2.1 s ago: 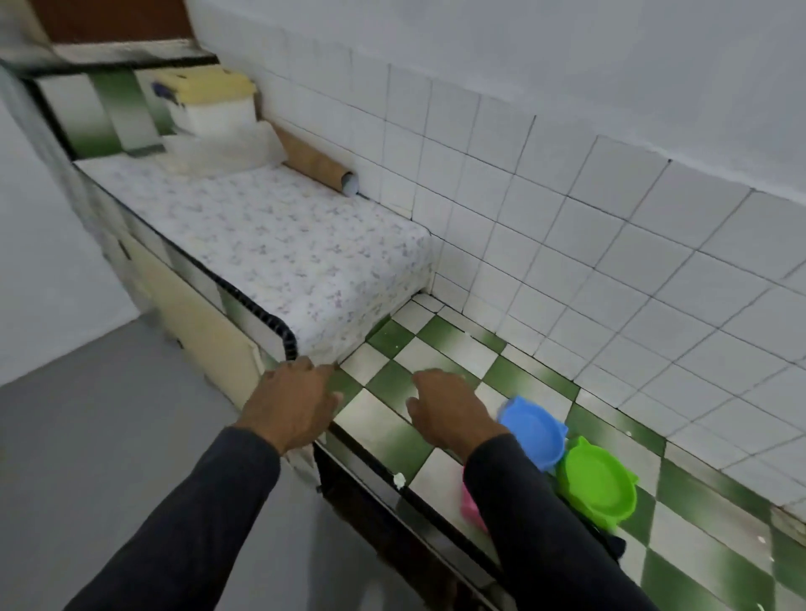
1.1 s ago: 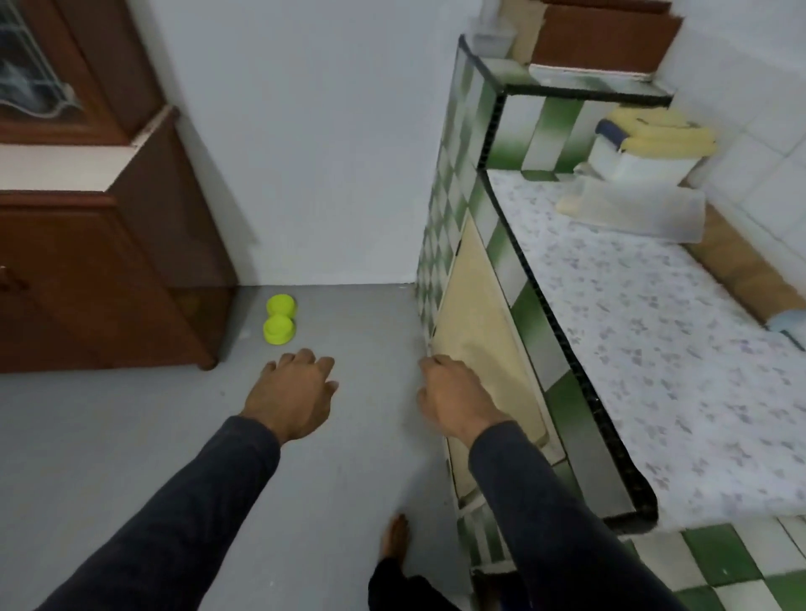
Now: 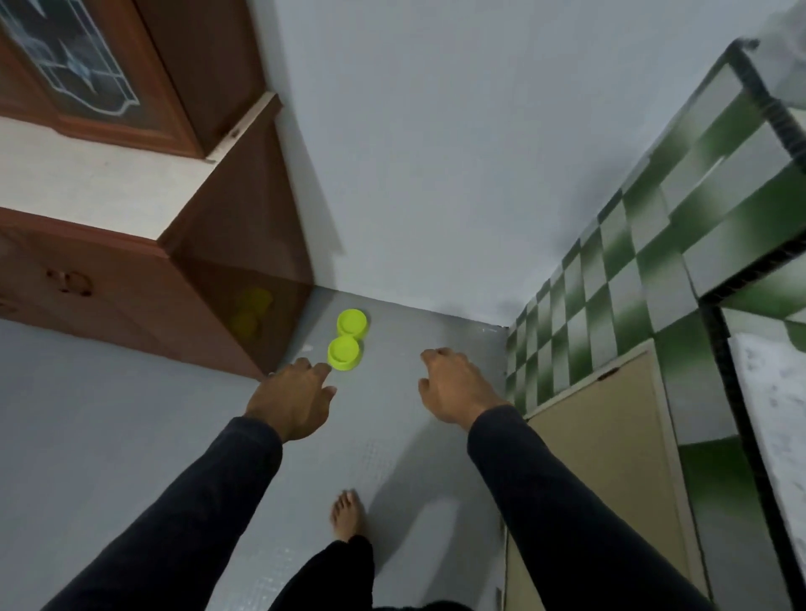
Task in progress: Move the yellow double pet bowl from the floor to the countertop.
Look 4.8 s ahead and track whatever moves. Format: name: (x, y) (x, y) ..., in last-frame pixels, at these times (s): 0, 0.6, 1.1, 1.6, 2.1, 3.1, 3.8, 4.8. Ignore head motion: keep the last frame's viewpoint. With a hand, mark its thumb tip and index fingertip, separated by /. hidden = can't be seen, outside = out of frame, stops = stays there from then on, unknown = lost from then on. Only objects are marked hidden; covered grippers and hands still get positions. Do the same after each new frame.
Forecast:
left hand: (330, 386)/(323, 369) (323, 300)/(316, 293) (331, 305)/(323, 301) (333, 338)/(326, 334) (332, 351)/(323, 347) (330, 349)/(326, 346) (322, 338)/(323, 331) (320, 321)/(323, 320)
right hand: (426, 377)/(429, 359) (395, 283)/(397, 272) (379, 282)/(381, 275) (369, 316)/(372, 310) (361, 323)/(368, 318) (364, 325)/(369, 322) (371, 316)/(370, 318) (383, 311)/(379, 311)

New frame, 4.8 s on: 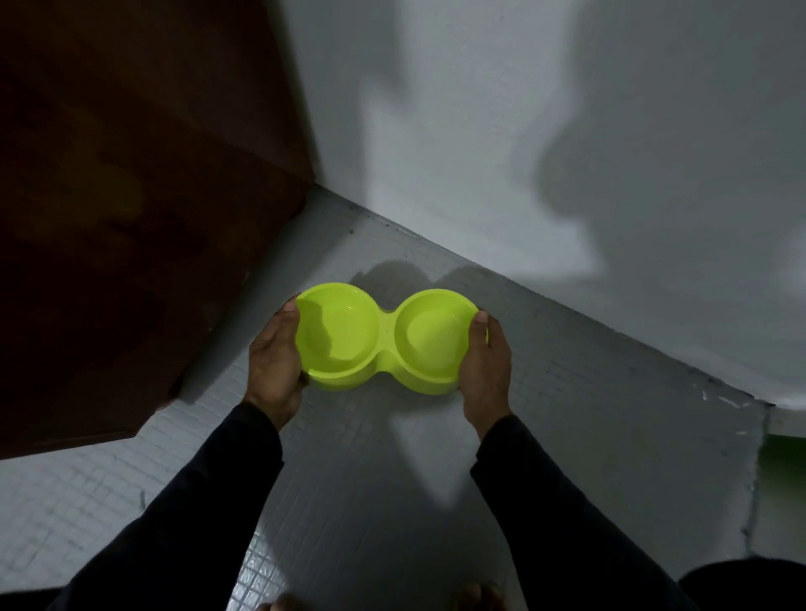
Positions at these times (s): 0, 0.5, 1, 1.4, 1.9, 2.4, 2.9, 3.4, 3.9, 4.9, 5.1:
yellow double pet bowl: (385, 338) (458, 296) hidden hidden hidden hidden hidden hidden hidden hidden hidden
left hand: (292, 308)/(307, 300) (280, 259)/(304, 248) unknown
right hand: (482, 314)/(469, 308) (599, 275)/(561, 274) unknown

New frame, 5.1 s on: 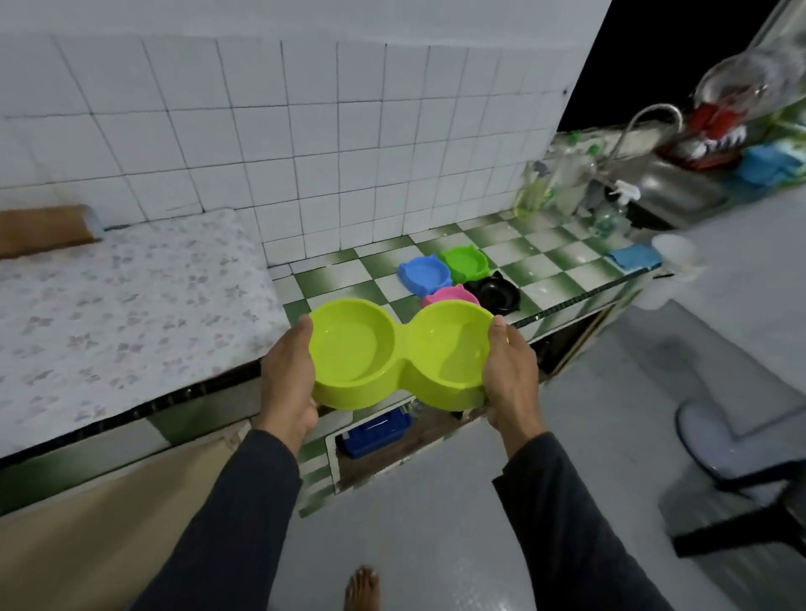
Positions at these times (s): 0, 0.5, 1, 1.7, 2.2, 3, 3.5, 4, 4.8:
yellow double pet bowl: (402, 353) (475, 305) (529, 285) (555, 268) (551, 257) (541, 264) (535, 274) stops
left hand: (306, 318)/(306, 323) (411, 253)/(409, 261) (483, 238)/(477, 249) (522, 222)/(509, 234) (528, 208)/(520, 220) (516, 223)/(518, 228) (512, 237)/(511, 238) (513, 239)/(512, 237) (522, 237)/(513, 233)
right hand: (501, 309)/(485, 318) (574, 279)/(567, 290) (623, 258)/(614, 269) (633, 243)/(624, 250) (618, 240)/(610, 246) (596, 251)/(587, 253) (582, 268)/(578, 272) (576, 279)/(574, 280) (578, 266)/(580, 269)

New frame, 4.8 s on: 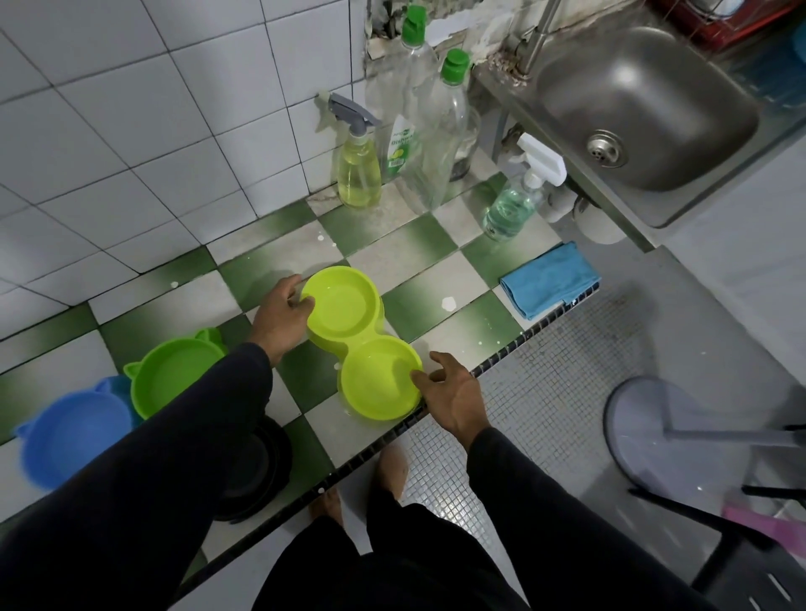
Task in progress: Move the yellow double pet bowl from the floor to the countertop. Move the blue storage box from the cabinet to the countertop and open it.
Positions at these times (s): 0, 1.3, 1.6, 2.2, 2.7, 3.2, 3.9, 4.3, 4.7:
left hand: (313, 299)/(305, 278) (225, 459)/(203, 422) (146, 587)/(131, 556) outside outside outside outside outside outside/(153, 605)
right hand: (414, 370)/(430, 353) (347, 425)/(360, 381) (301, 507)/(315, 454) outside outside outside outside outside/(223, 605) (218, 581)/(221, 557)

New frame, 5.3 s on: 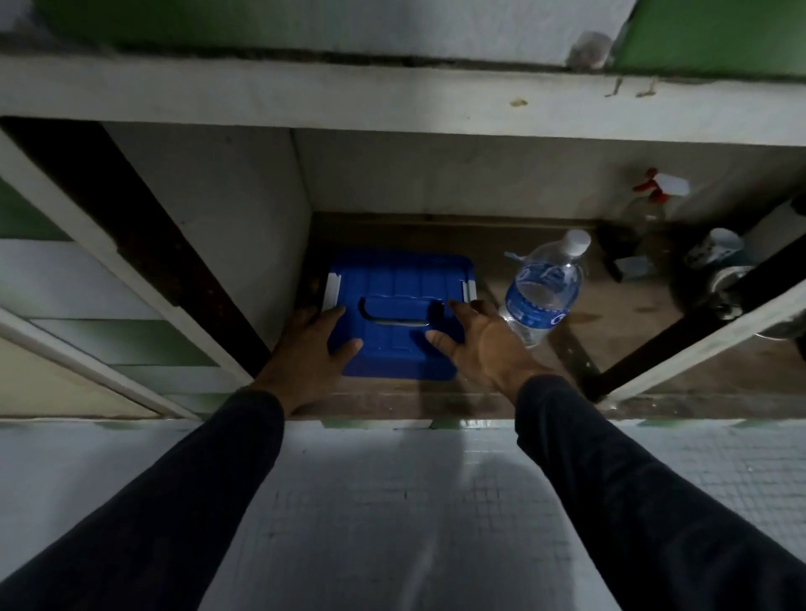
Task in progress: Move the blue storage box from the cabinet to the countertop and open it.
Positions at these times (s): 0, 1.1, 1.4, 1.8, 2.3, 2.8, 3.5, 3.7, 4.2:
blue storage box with handle: (398, 312) (398, 310) (399, 309) (398, 320) (399, 379) (412, 509) hidden hidden hidden
left hand: (357, 340)/(340, 303) (363, 298)/(339, 270) (369, 298)/(341, 268) (367, 308)/(339, 274) (360, 370)/(325, 327) (322, 502)/(260, 399) unknown
right hand: (429, 332)/(450, 299) (430, 303)/(452, 271) (430, 303)/(452, 268) (428, 311)/(453, 276) (437, 370)/(466, 324) (504, 494)/(546, 385) unknown

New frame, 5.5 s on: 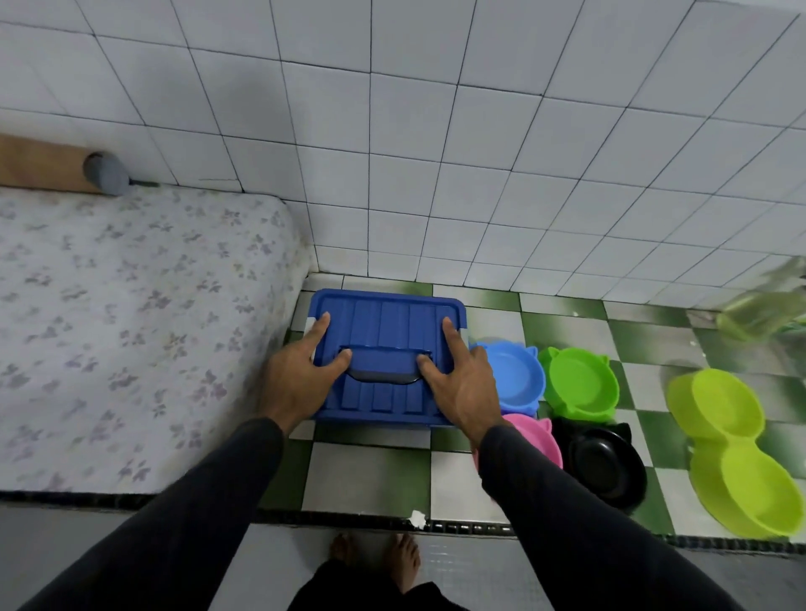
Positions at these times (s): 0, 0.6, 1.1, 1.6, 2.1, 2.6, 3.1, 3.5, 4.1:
blue storage box with handle: (384, 357) (383, 329) (384, 325) (382, 325) (376, 330) stops
left hand: (346, 347)/(320, 308) (348, 317)/(323, 282) (349, 314)/(326, 279) (349, 320)/(326, 289) (355, 355)/(344, 326) (394, 438)/(379, 406) outside/(480, 579) outside outside
right hand: (421, 351)/(453, 314) (418, 322)/(446, 289) (417, 319)/(445, 285) (415, 323)/(442, 294) (416, 364)/(437, 334) (484, 446)/(494, 433) outside/(599, 574) outside outside

